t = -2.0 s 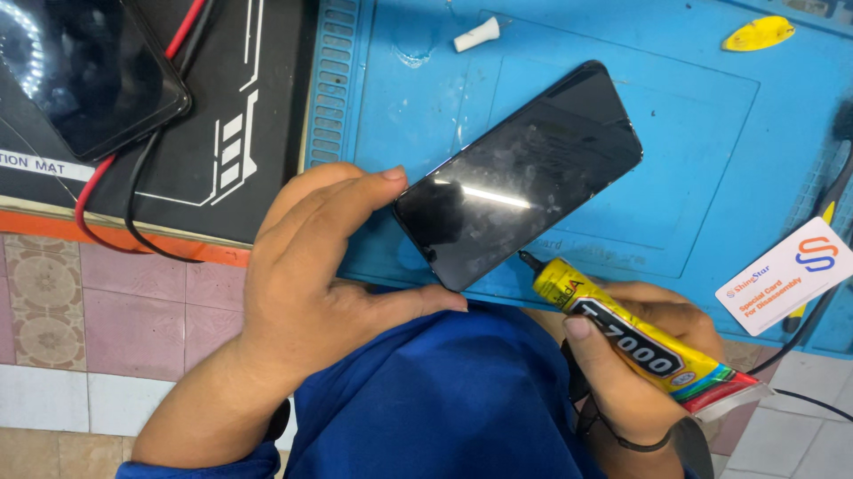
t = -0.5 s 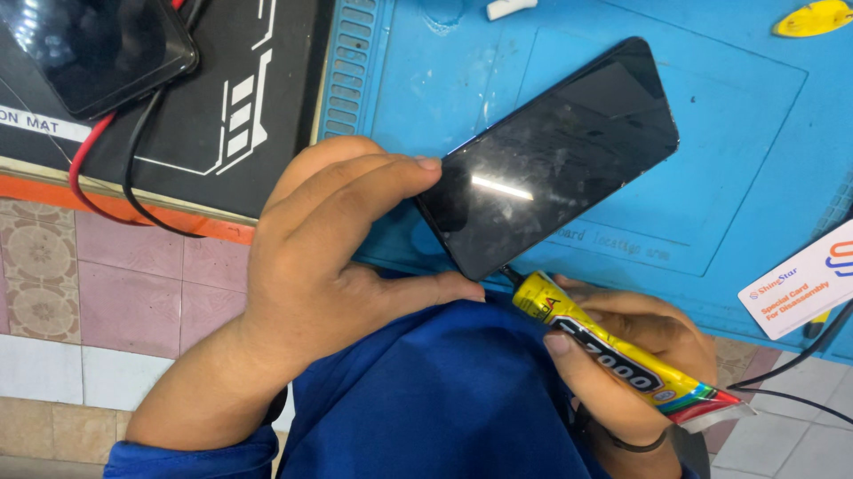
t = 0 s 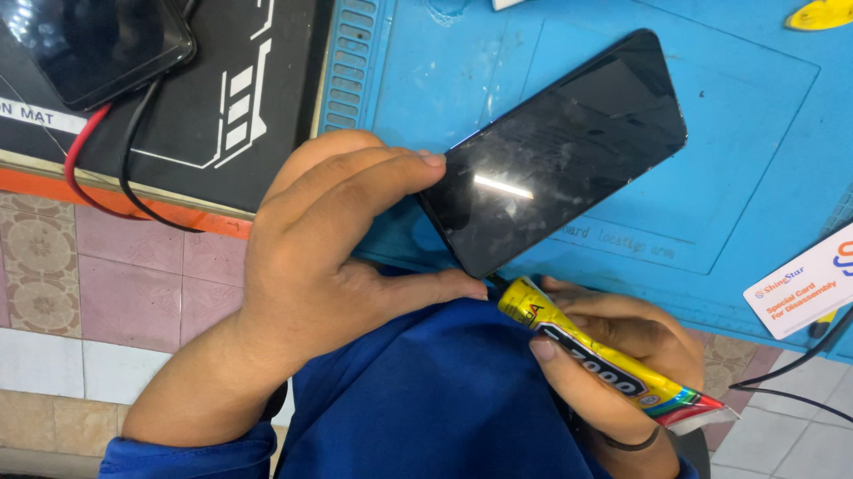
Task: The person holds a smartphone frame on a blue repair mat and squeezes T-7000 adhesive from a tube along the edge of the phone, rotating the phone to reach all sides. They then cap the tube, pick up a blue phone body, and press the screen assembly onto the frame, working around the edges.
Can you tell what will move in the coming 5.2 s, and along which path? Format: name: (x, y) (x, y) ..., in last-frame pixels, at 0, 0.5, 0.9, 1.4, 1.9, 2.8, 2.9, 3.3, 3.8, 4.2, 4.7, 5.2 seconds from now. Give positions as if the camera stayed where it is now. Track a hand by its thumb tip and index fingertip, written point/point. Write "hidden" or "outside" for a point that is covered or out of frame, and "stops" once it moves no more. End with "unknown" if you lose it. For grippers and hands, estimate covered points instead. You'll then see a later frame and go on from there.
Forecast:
blue smartphone with black screen: (552, 154) (554, 151) (554, 152) (561, 151) (562, 153) (558, 162) (555, 159) (549, 157) (555, 164) (552, 167) (535, 188) (495, 195)
yellow T-7000 adhesive tube: (602, 359) (617, 357) (604, 364) (608, 366) (614, 365) (775, 221) (787, 228) (801, 230) stops
left hand: (483, 292)/(433, 166) (485, 290)/(433, 166) (484, 294)/(433, 166) (488, 294)/(436, 167) (486, 296)/(434, 171) (471, 304)/(422, 187) (470, 304)/(420, 186) (461, 302)/(410, 181) (466, 304)/(415, 187) (459, 299)/(406, 187) (447, 310)/(393, 211) (428, 305)/(375, 209)
right hand: (539, 337)/(578, 328) (546, 333)/(576, 326) (537, 341)/(558, 324) (534, 347)/(560, 330) (538, 343)/(580, 331) (755, 264)/(804, 237) (761, 276)/(844, 250) (486, 294)/(581, 269) (484, 289)/(555, 283) (642, 441)/(641, 432) (771, 129)/(795, 95) (519, 26)/outside

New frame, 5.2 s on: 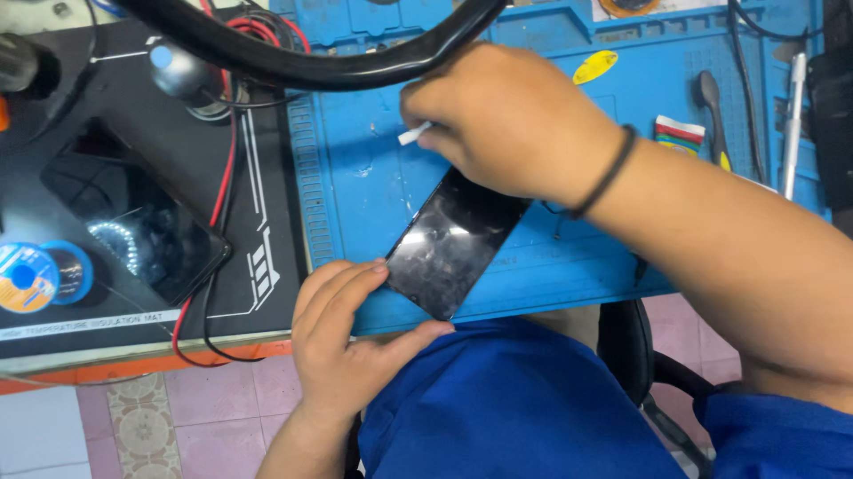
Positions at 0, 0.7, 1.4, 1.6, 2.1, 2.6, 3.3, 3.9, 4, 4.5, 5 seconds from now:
blue smartphone with black screen: (456, 237) (462, 227) (468, 227) (467, 227) (467, 225) (467, 217) (472, 214) (476, 220) stops
yellow T-7000 adhesive tube: (677, 136) (659, 195) (665, 159) (665, 159) (665, 159) (665, 159) (665, 159) (665, 159) (665, 159) (665, 159) (654, 192)
small white tube cap: (414, 133) (578, 235) (578, 235) (574, 268) (569, 278) (561, 247) (576, 250) stops
left hand: (445, 327)/(383, 273) (442, 326)/(380, 275) (454, 325)/(389, 273) (453, 324)/(389, 273) (447, 322)/(384, 271) (442, 304)/(378, 253) (443, 299)/(384, 253) (458, 307)/(365, 246) (458, 309)/(365, 249) (464, 321)/(365, 246) (500, 418)/(459, 385)
right hand: (421, 145)/(422, 125) (676, 232)/(622, 209) (637, 273)/(630, 236) (615, 305)/(585, 270) (575, 283)/(550, 276) (568, 244)/(544, 237) (637, 206)/(619, 181) (666, 212)/(675, 177) (669, 208)/(680, 175) (679, 210)/(653, 167) (681, 207)/(675, 187)

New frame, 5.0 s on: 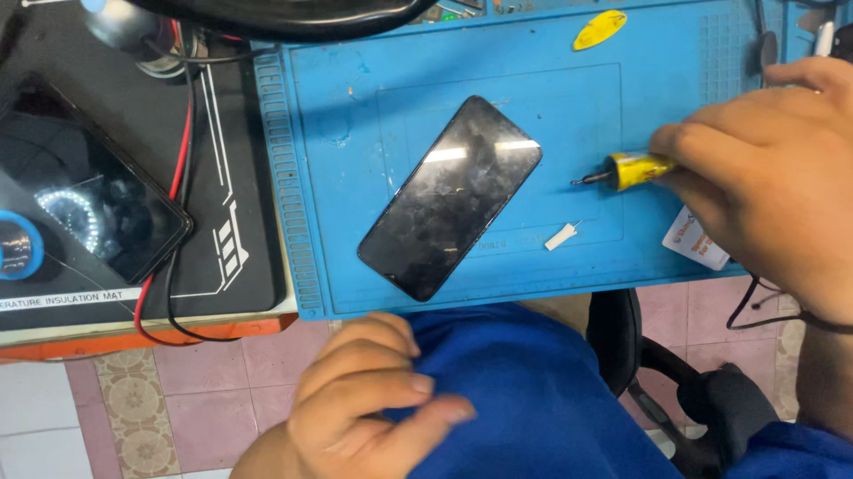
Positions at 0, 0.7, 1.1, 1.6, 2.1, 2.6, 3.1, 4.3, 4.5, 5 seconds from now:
yellow T-7000 adhesive tube: (653, 168) (464, 370) (490, 360) (507, 366) (510, 366) (512, 366) (515, 367) (523, 373) (530, 381) (617, 400)
small white tube cap: (561, 237) (580, 258) (592, 272) (566, 324) (571, 328) (584, 333) (576, 341) (586, 351) (579, 372) (708, 405)
left hand: (470, 411)/(422, 376) (486, 403)/(501, 369) (507, 395)/(529, 343) (533, 403)/(546, 349) (534, 405)/(547, 349) (538, 405)/(551, 345) (543, 405)/(555, 346) (554, 414)/(563, 351) (564, 423)/(571, 357) (633, 473)/(619, 350)
right hand: (683, 183)/(678, 159) (603, 275)/(573, 249) (585, 282)/(567, 254) (589, 329)/(574, 305) (595, 330)/(580, 306) (611, 331)/(599, 306) (608, 342)/(596, 324) (617, 363)/(592, 337) (615, 390)/(599, 361) (725, 401)/(739, 389)

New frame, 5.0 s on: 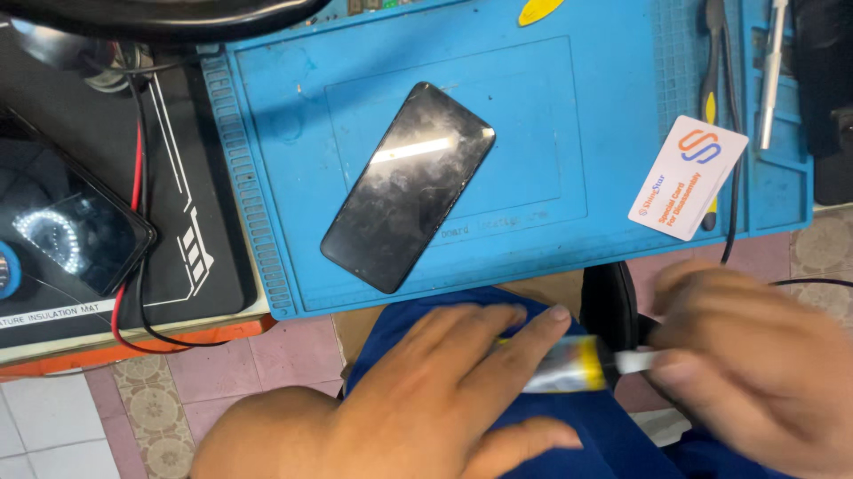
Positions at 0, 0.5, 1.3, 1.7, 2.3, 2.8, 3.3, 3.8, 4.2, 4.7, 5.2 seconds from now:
blue smartphone with black screen: (408, 186) (408, 186) (394, 181) (406, 175) (433, 236) (440, 232) (441, 237) (437, 238) (441, 233) (476, 245) (429, 223)
yellow T-7000 adhesive tube: (557, 365) (804, 46) (691, 35) stops
small white tube cap: (636, 361) hidden hidden hidden (767, 119) stops
left hand: (556, 431)/(538, 312) (388, 255)/(319, 176) (226, 355)/(184, 261) (192, 346)/(168, 262) (371, 282)/(312, 241) (380, 265)/(338, 240) (388, 257)/(349, 241) (385, 260)/(345, 236) (386, 263)/(345, 236) (400, 286)/(364, 251) (345, 239)/(331, 209)
right hand: (654, 356)/(672, 344) (843, 154)/(825, 115) (436, 102)/(449, 68) (421, 158)/(434, 114) (478, 220)/(499, 169) (500, 220)/(515, 163) (507, 219)/(520, 164) (504, 221)/(523, 177) (507, 216)/(519, 171) (535, 238)/(538, 194) (487, 293)/(545, 168)

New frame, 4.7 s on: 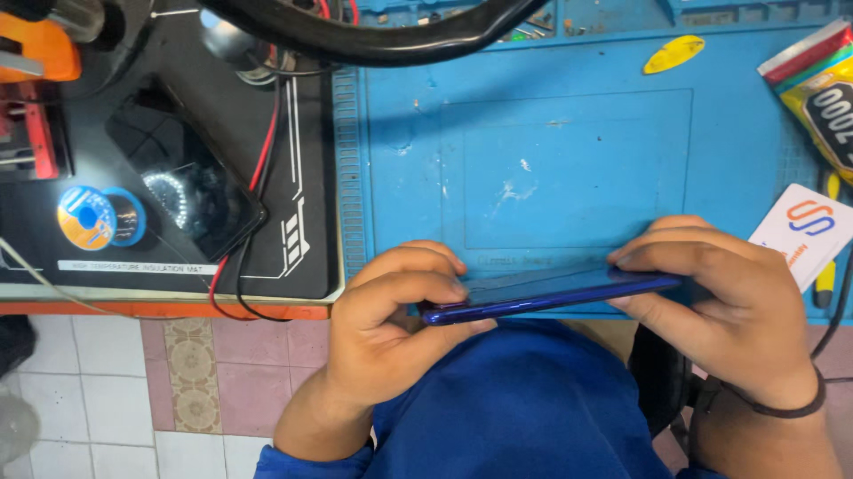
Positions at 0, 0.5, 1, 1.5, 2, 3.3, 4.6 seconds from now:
blue smartphone with black screen: (549, 293) (527, 268) (505, 284) (515, 288) (542, 294) (490, 276) (500, 277)
left hand: (480, 327)/(456, 291) (433, 270)/(423, 239) (423, 282)/(423, 254) (425, 285)/(419, 251) (497, 310)/(488, 259) (484, 293)/(468, 249) (436, 299)/(417, 262)
right hand: (617, 304)/(630, 263) (578, 363)/(664, 260) (551, 373)/(589, 287) (574, 346)/(613, 284) (594, 349)/(646, 287) (517, 304)/(559, 253) (552, 299)/(557, 267)

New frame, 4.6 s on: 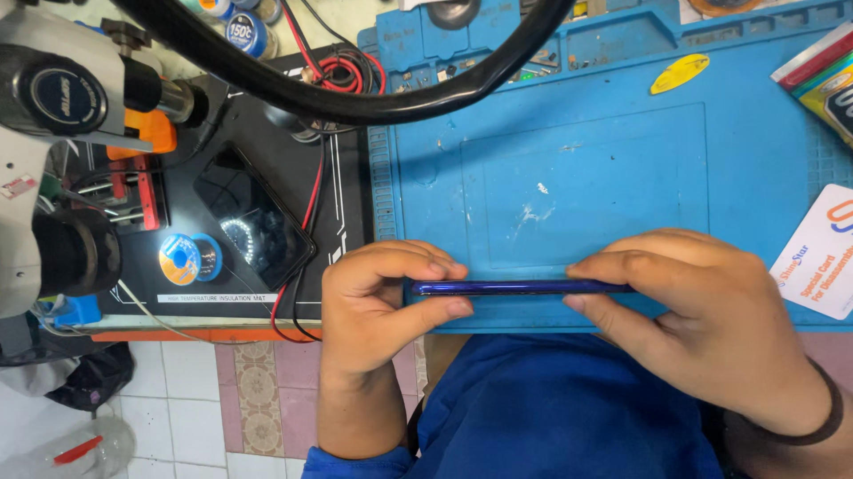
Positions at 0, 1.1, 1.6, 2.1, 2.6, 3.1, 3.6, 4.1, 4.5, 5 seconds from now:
blue smartphone with black screen: (522, 287) (524, 242) (516, 213) (519, 186) (512, 183) (515, 185) (512, 184) (505, 181) stops
left hand: (461, 312)/(438, 275) (518, 294)/(503, 253) (530, 261)/(509, 218) (489, 216)/(512, 187) (478, 215)/(500, 189) (461, 214)/(495, 185) (443, 207)/(495, 181) (482, 228)/(489, 182) (507, 239)/(492, 185) (504, 239)/(486, 180)
right hand: (578, 308)/(581, 275) (634, 266)/(705, 135) (585, 264)/(596, 205) (581, 249)/(588, 179) (556, 255)/(570, 182) (546, 235)/(558, 186) (558, 229)/(563, 189) (572, 229)/(570, 184) (583, 230)/(577, 186) (585, 229)/(576, 189)

